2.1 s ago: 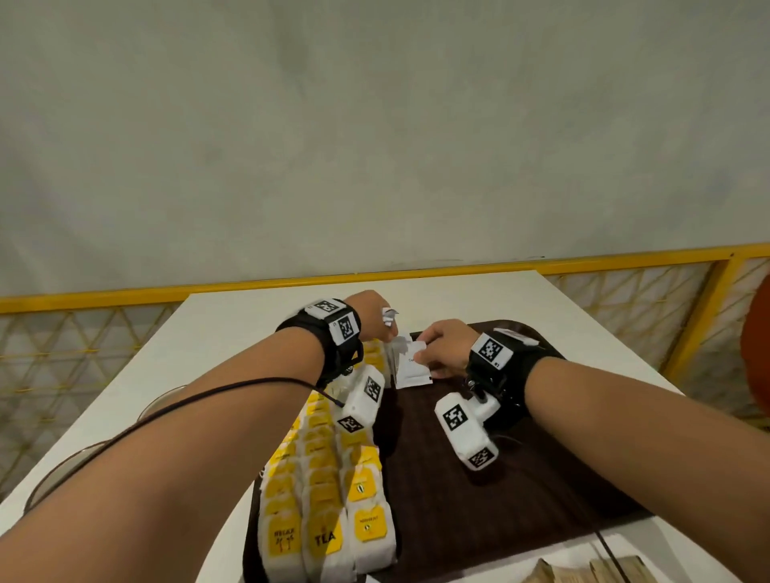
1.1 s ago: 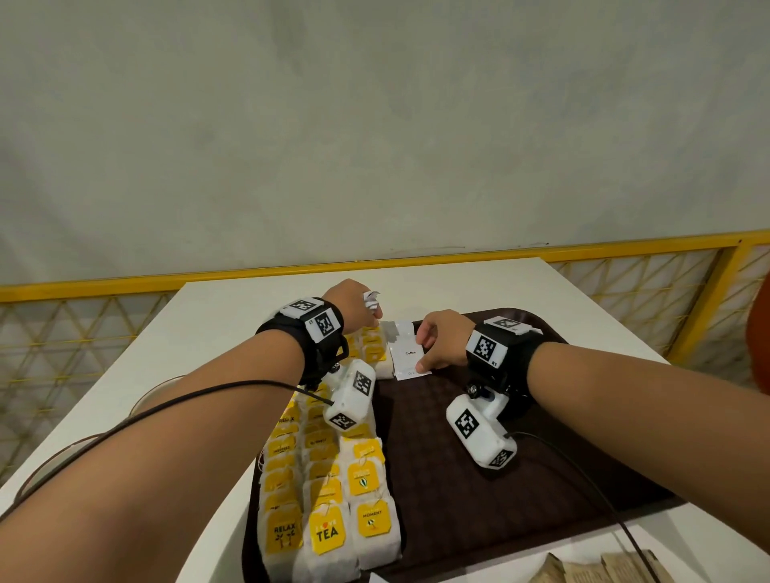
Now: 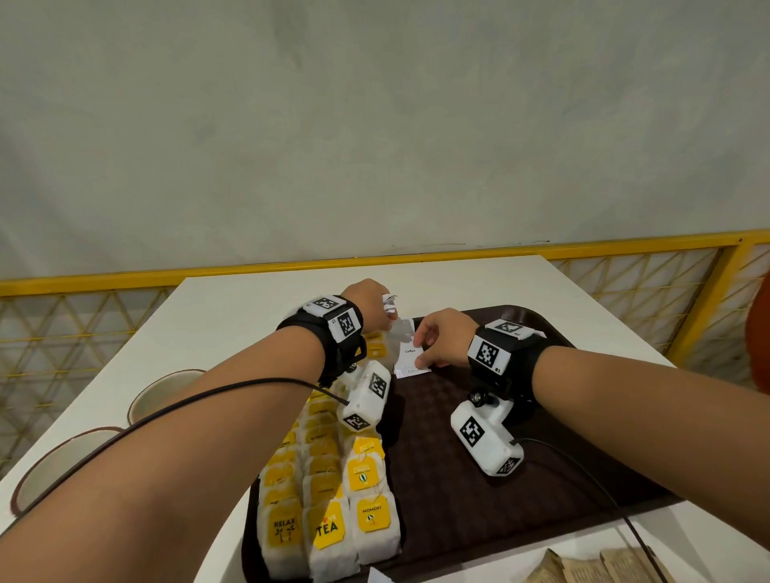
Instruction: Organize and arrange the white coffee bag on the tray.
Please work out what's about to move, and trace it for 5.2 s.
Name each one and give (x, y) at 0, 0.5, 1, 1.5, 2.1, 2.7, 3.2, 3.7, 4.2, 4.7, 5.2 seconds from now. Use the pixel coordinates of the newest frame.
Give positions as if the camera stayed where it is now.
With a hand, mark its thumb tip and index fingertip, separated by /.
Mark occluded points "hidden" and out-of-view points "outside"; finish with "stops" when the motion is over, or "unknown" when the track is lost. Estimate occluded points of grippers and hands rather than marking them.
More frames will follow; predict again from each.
white coffee sachet: hidden hidden hidden hidden hidden (386, 310) (417, 318) (418, 375) (417, 379) stops
white coffee sachet: (389, 304) (407, 312) (405, 308) (385, 296) (367, 296) (377, 288) (375, 281) (388, 305) hidden hidden hidden
left hand: (387, 320)/(386, 318) (401, 331)/(394, 325) (397, 328)/(388, 323) (382, 316)/(376, 316) (371, 319)/(369, 318) (404, 265)/(408, 297) (409, 283)/(400, 295) (393, 329)/(397, 334) (395, 376)/(406, 369) (401, 375)/(413, 356) (398, 376)/(411, 352)
right hand: (414, 365)/(415, 349) (413, 366)/(414, 351) (411, 369)/(415, 352) (417, 348)/(420, 340) (419, 342)/(413, 318) (393, 311)/(405, 307) (423, 322)/(423, 316) (427, 378)/(436, 373) (428, 389)/(433, 362) (427, 385)/(428, 359) (432, 382)/(434, 369)

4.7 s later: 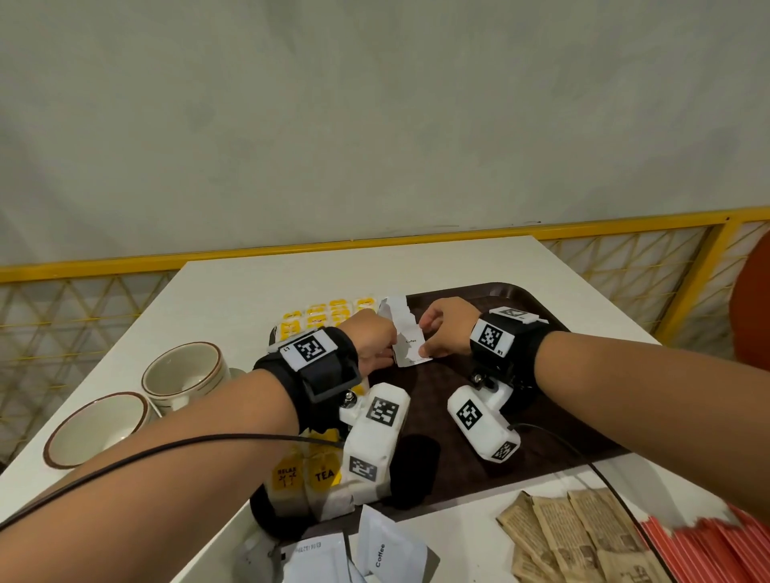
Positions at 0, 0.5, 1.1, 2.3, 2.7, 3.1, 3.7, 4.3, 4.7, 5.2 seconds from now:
white coffee sachet: hidden hidden hidden (430, 352) (423, 361) (418, 362) stops
left hand: (393, 344)/(404, 328) (389, 345)/(402, 325) (392, 340)/(396, 323) (414, 331)/(417, 335) (419, 332)/(416, 334) (392, 297)/(391, 322) (387, 290)/(383, 319) (392, 297)/(392, 322) (393, 300)/(392, 323) (382, 290)/(386, 316)
right hand: (418, 355)/(419, 331) (422, 352)/(424, 339) (427, 365)/(425, 344) (440, 348)/(436, 337) (429, 364)/(436, 353) (431, 371)/(434, 345) (425, 365)/(425, 341) (432, 367)/(432, 348) (429, 362)/(428, 345) (434, 331)/(421, 318)

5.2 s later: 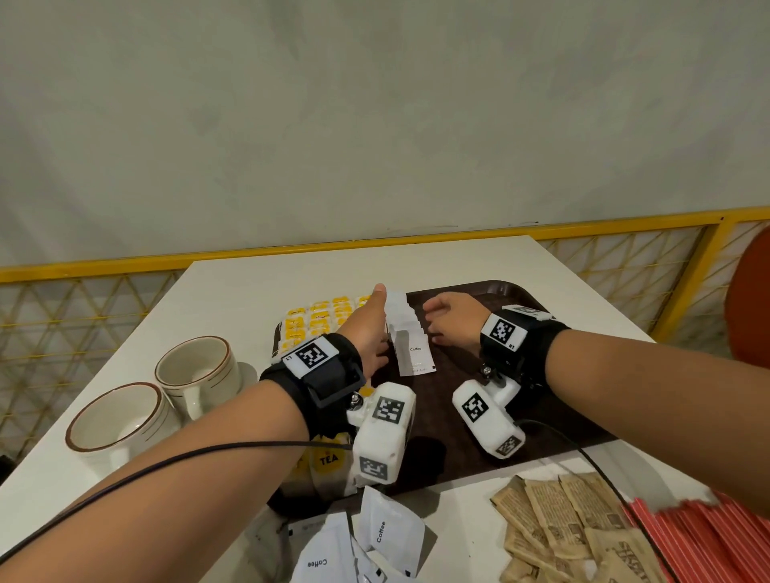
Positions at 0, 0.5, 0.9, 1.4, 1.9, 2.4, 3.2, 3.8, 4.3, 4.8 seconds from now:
bunch of white coffee sachets: (357, 542) (357, 542) (357, 542) (357, 542) (357, 542) (357, 542) (329, 547) (330, 520) (362, 577) outside
left hand: (382, 286)/(387, 311) (385, 288)/(388, 313) (386, 290)/(390, 316) (390, 294)/(393, 316) (387, 311)/(402, 337) outside outside outside outside outside
right hand: (433, 326)/(420, 314) (422, 320)/(410, 307) (424, 333)/(418, 310) (425, 341)/(425, 316) (412, 354)/(400, 339) outside outside outside outside outside/(352, 575)

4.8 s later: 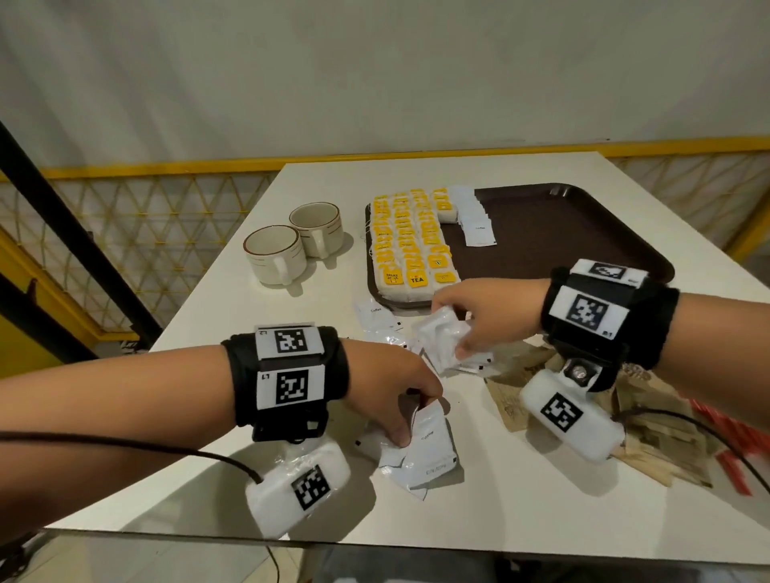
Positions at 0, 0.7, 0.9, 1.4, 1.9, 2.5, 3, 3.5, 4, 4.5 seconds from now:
bunch of white coffee sachets: (415, 442) (410, 430) (421, 375) (453, 295) (467, 292) (458, 305) (475, 285) (491, 271) (472, 275) (497, 269)
left hand: (415, 439)/(417, 415) (414, 423)/(414, 397) (429, 374)/(423, 357) (465, 293)/(464, 271) (469, 292)/(463, 272) (446, 273)/(431, 253) (377, 246)/(413, 272) (411, 255)/(406, 239) (461, 268)/(463, 260) (429, 256)/(437, 248)
right hand: (451, 354)/(439, 328) (479, 344)/(466, 321) (489, 321)/(465, 290) (493, 271)/(470, 248) (493, 272)/(497, 254) (484, 291)/(468, 267) (490, 273)/(483, 251) (504, 259)/(500, 238) (498, 259)/(491, 239) (505, 253)/(496, 237)

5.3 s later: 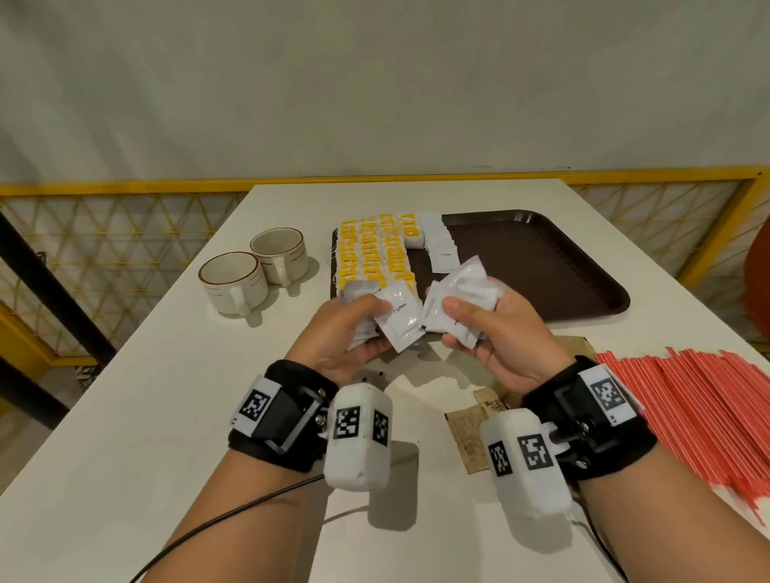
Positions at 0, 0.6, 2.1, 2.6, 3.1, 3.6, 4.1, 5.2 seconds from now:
bunch of white coffee sachets: (427, 308) (427, 310) (423, 315) (420, 313) (415, 309) (399, 302) (412, 316) (370, 317)
left hand: (388, 304)/(395, 287) (413, 302)/(408, 291) (411, 300)/(412, 303) (403, 291)/(412, 299) (406, 306)/(405, 287) (389, 309)/(394, 275) (421, 309)/(431, 297) (367, 275)/(415, 277)
right hand: (448, 298)/(445, 279) (435, 317)/(432, 292) (448, 309)/(436, 293) (440, 312)/(429, 299) (445, 301)/(437, 282) (453, 300)/(445, 277) (439, 313)/(438, 295) (389, 303)/(382, 287)

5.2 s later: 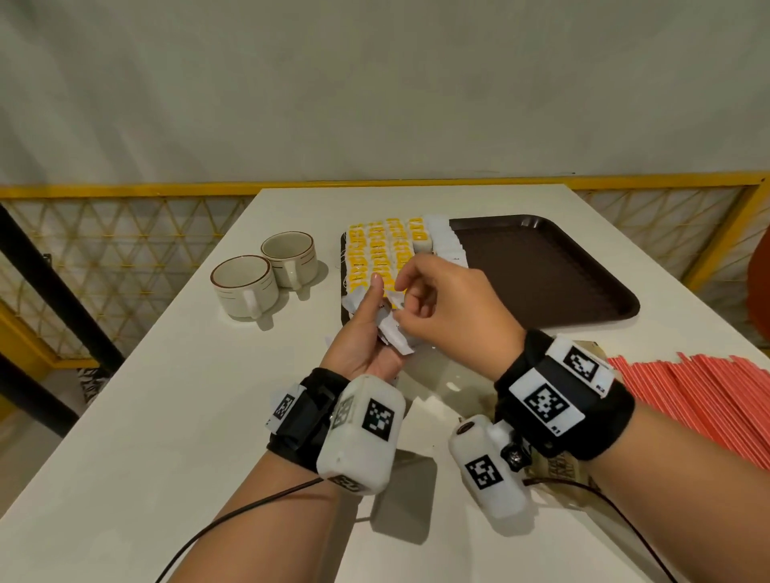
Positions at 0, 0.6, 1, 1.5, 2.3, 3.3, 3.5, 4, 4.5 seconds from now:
bunch of white coffee sachets: (385, 321) (374, 327) (380, 329) (394, 324) (396, 334) (406, 331) (399, 326) (401, 326) (400, 311)
white coffee sachet: hidden (450, 397) (453, 324) (407, 318) hidden hidden hidden hidden hidden
left hand: (381, 279)/(430, 281) (372, 271)/(382, 282) (365, 267)/(378, 292) (364, 261)/(397, 266) (408, 295)/(415, 288) (387, 267)/(424, 287) (350, 263)/(418, 278) (361, 263)/(420, 282) (435, 336)/(432, 305)
right hand: (404, 308)/(398, 291) (459, 395)/(432, 365) (443, 343)/(444, 340) (395, 340)/(396, 290) (388, 389)/(371, 273) (385, 361)/(379, 307) (385, 372)/(367, 297) (383, 363)/(369, 305) (420, 335)/(404, 290)

